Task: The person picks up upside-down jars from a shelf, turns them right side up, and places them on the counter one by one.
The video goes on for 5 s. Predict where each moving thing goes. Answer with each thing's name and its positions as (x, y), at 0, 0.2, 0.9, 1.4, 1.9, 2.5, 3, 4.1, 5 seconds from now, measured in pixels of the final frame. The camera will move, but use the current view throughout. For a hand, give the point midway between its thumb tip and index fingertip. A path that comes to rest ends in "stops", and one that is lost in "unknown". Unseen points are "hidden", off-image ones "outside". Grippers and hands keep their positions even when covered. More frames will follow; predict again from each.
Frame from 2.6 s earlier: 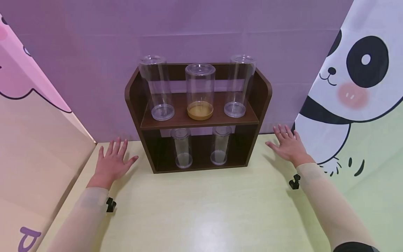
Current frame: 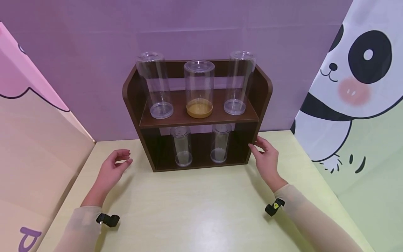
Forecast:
small clear plastic jar: (182, 146) (182, 146) (182, 146) (182, 146) (182, 146) (182, 146) (184, 147) (194, 162) (203, 170)
left hand: (127, 154) (129, 155) (149, 164) (168, 161) (172, 155) (176, 153) (178, 154) (188, 171) (195, 177)
right hand: (244, 139) (244, 140) (244, 140) (243, 140) (243, 140) (244, 140) (243, 140) (244, 140) (203, 153)

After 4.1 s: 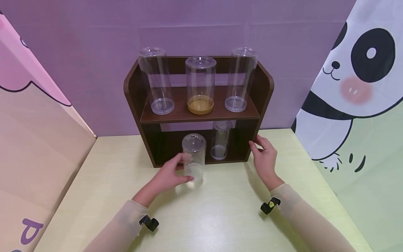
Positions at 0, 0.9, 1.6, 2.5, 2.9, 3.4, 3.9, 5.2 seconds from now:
small clear plastic jar: (195, 158) (203, 167) (205, 169) (204, 161) (200, 159) (199, 160) (195, 164) (195, 166)
left hand: (188, 168) (195, 174) (199, 177) (184, 170) (177, 164) (172, 157) (179, 148) (188, 149)
right hand: (244, 138) (203, 150) (198, 151) (213, 152) (217, 157) (216, 163) (203, 176) (194, 177)

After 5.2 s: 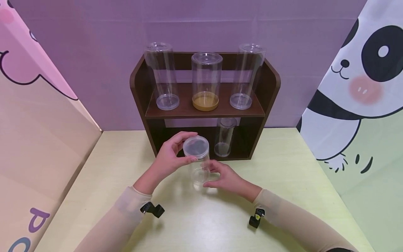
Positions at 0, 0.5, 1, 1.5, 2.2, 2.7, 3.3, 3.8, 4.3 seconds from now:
small clear plastic jar: (198, 163) (192, 162) (189, 163) (183, 163) (168, 160) (161, 156) stops
left hand: (192, 146) (187, 146) (183, 147) (177, 146) (162, 144) (154, 142) (156, 144) (156, 143) (152, 139)
right hand: (197, 174) (226, 151) (256, 131) (253, 127) stops

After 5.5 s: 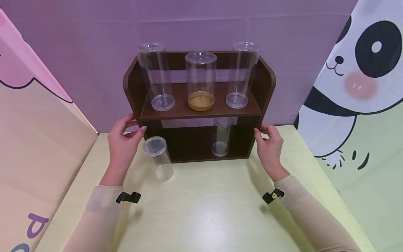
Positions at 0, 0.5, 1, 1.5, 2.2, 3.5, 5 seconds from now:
small clear plastic jar: (222, 137) (222, 137) (222, 137) (222, 137) (222, 138) (209, 162) (204, 159)
left hand: (138, 120) (138, 119) (138, 120) (138, 120) (137, 120) (158, 130) (179, 156)
right hand: (249, 128) (249, 128) (229, 143) (217, 142) (215, 146) (203, 170) (212, 163)

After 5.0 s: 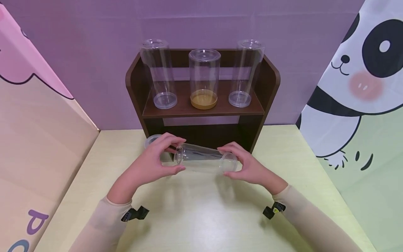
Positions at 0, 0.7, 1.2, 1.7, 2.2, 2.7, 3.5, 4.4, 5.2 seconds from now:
small clear plastic jar: (206, 158) (207, 154) (214, 149) (216, 160) (214, 160) (213, 163) (210, 165) (194, 157) (184, 153)
left hand: (181, 155) (175, 157) (186, 164) (201, 176) (200, 174) (173, 150) (136, 103) (138, 106) (138, 106)
right hand: (214, 162) (224, 152) (229, 138) (214, 144) (212, 145) (210, 147) (205, 150) (188, 142) (176, 141)

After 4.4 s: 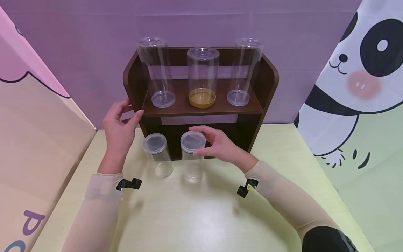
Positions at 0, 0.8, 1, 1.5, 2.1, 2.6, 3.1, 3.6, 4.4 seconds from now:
small clear plastic jar: (193, 156) (182, 153) stops
right hand: (186, 141) (175, 140) (174, 141) (173, 142) (173, 141) (192, 133) (233, 99) (236, 88) (236, 89)

